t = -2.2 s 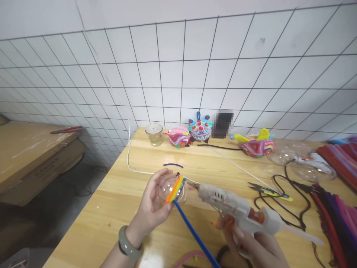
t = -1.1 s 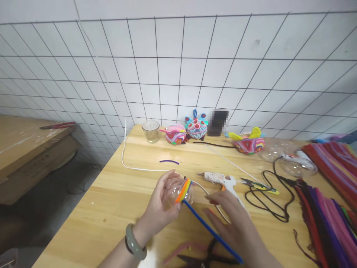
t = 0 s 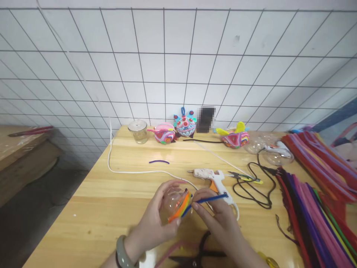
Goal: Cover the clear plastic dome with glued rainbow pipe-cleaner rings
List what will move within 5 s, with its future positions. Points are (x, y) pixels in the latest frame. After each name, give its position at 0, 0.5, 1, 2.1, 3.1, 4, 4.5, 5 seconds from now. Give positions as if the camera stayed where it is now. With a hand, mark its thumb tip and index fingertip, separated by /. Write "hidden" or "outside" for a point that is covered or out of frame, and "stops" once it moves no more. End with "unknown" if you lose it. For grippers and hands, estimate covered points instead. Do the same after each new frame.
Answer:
clear plastic dome with rainbow rings: (176, 205) (177, 207) (178, 207) (182, 206) (190, 203) (191, 203) (185, 209) (181, 214)
blue pipe cleaner: (201, 201) (202, 200) (200, 200) (195, 199) (199, 199) (196, 203) (192, 203) (188, 205)
left hand: (181, 219)/(178, 183) (182, 219)/(177, 183) (181, 220)/(177, 183) (181, 220)/(179, 178) (160, 180)/(157, 185) (163, 184)/(169, 189) (186, 220)/(189, 200) (179, 202)/(179, 208)
right hand: (194, 201)/(193, 204) (193, 201)/(193, 204) (193, 201)/(192, 204) (191, 198)/(184, 190) (200, 189)/(195, 190) (198, 188)/(187, 189) (192, 193)/(187, 193) (189, 197)/(190, 199)

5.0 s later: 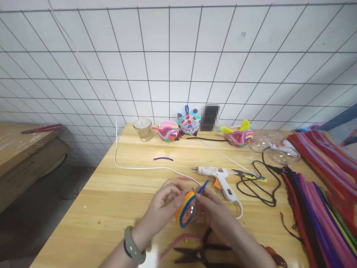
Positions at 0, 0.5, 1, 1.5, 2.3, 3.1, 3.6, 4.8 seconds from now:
clear plastic dome with rainbow rings: (186, 208) (186, 206) (189, 203) (191, 198) (190, 198) (190, 198) (189, 199) (183, 201)
blue pipe cleaner: (192, 199) (192, 198) (194, 195) (197, 191) (200, 193) (203, 194) (203, 195) (200, 204)
left hand: (184, 196)/(184, 202) (163, 177)/(166, 184) (172, 206)/(187, 191) (174, 202)/(183, 200) (172, 186)/(174, 190) (167, 180)/(167, 198) (171, 184)/(171, 187) (189, 211)/(187, 179)
right hand: (194, 192)/(194, 195) (194, 192)/(192, 191) (196, 188)/(196, 191) (199, 185)/(199, 188) (203, 187)/(199, 187) (203, 191)/(198, 186) (199, 197)/(194, 184) (195, 211)/(188, 197)

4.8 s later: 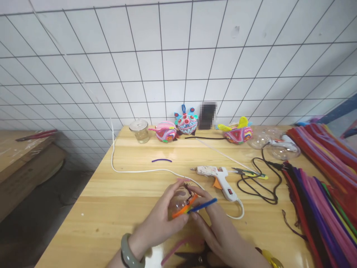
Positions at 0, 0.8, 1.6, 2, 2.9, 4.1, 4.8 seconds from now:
clear plastic dome with rainbow rings: (182, 205) (180, 199) (174, 192) (170, 189) (165, 185) (169, 186) (169, 185)
blue pipe cleaner: (200, 207) (200, 222) (189, 207) (187, 204) (157, 172) (165, 175) (166, 175)
white hot glue gun: (218, 176) (218, 176) (217, 174) (218, 176) (211, 194) (203, 196) (201, 201)
left hand: (188, 215)/(186, 181) (183, 213)/(179, 179) (176, 206)/(169, 174) (173, 201)/(164, 171) (159, 182)/(161, 168) (165, 186)/(161, 167) (166, 185)/(161, 167)
right hand: (194, 214)/(187, 200) (205, 226)/(196, 226) (222, 181)/(219, 178) (216, 187)/(227, 192) (206, 210)/(198, 202) (201, 215)/(197, 196) (203, 217)/(197, 201)

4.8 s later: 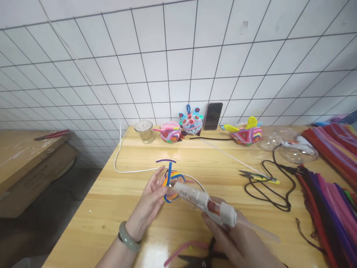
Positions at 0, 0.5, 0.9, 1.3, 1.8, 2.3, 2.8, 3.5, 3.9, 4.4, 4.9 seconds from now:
clear plastic dome with rainbow rings: (173, 186) (173, 187) (173, 186) (173, 186) (174, 186) (174, 186) (173, 186) (176, 191) (184, 199) stops
blue pipe cleaner: (170, 176) (170, 176) (170, 176) (170, 176) (170, 176) (170, 176) (168, 175) (195, 200) (205, 211) (207, 205) (206, 204)
white hot glue gun: (205, 204) (207, 202) (207, 201) (206, 204) (207, 201) (208, 200) (223, 183) (222, 176) (225, 176) stops
left hand: (170, 187)/(165, 167) (169, 186)/(165, 167) (169, 186)/(166, 167) (170, 187)/(166, 167) (170, 187)/(166, 168) (169, 186)/(165, 166) (168, 185)/(165, 167) (184, 201)/(171, 172) (189, 212)/(181, 179) (190, 216)/(182, 180) (191, 216)/(183, 179)
right hand: (207, 221)/(200, 204) (206, 220)/(201, 204) (207, 218)/(201, 204) (208, 218)/(203, 218) (209, 217)/(204, 215) (208, 215)/(203, 211) (216, 194)/(211, 200) (218, 190)/(219, 184) (205, 210)/(201, 210) (204, 204)/(202, 206) (202, 202)/(200, 205)

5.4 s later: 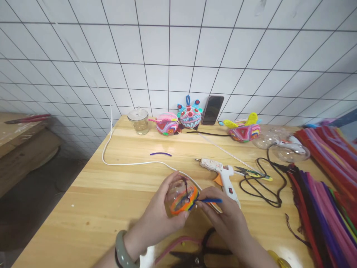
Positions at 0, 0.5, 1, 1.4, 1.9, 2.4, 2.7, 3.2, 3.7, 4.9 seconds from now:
blue pipe cleaner: (204, 200) (201, 199) (199, 199) (199, 197) (198, 198) (197, 199) (196, 199) (182, 189) (175, 184) (196, 206)
left hand: (189, 213)/(180, 174) (188, 210)/(181, 173) (184, 200)/(183, 173) (184, 200)/(183, 173) (184, 204)/(181, 172) (185, 203)/(180, 172) (186, 203)/(178, 172) (178, 196)/(174, 170) (169, 185)/(172, 169) (184, 204)/(178, 171)
right hand: (198, 199)/(197, 203) (197, 199)/(195, 201) (195, 199)/(192, 202) (195, 198)/(193, 201) (192, 200)/(190, 203) (191, 200)/(187, 202) (189, 201)/(186, 204) (203, 190)/(195, 192) (191, 201)/(187, 191) (191, 208)/(186, 207)

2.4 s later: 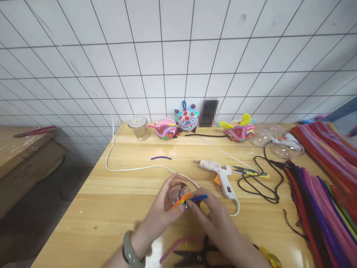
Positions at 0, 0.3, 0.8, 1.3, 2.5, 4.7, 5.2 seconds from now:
clear plastic dome with rainbow rings: (180, 197) (179, 198) (179, 200) (178, 199) (179, 199) (164, 189) (158, 185)
blue pipe cleaner: (196, 199) (195, 199) (182, 190) (175, 186) (195, 206) (163, 175) (157, 172)
large black scissors: (201, 257) (201, 257) (201, 257) (201, 257) (201, 257) (197, 221) (196, 241)
left hand: (185, 203)/(179, 175) (185, 203)/(178, 174) (178, 197)/(174, 173) (169, 187)/(172, 172) (184, 204)/(177, 173) (159, 182)/(156, 167) (155, 178)/(150, 163)
right hand: (190, 200)/(187, 202) (189, 201)/(186, 204) (201, 190)/(193, 192) (191, 201)/(186, 192) (190, 208)/(185, 207) (202, 231)/(193, 210) unknown

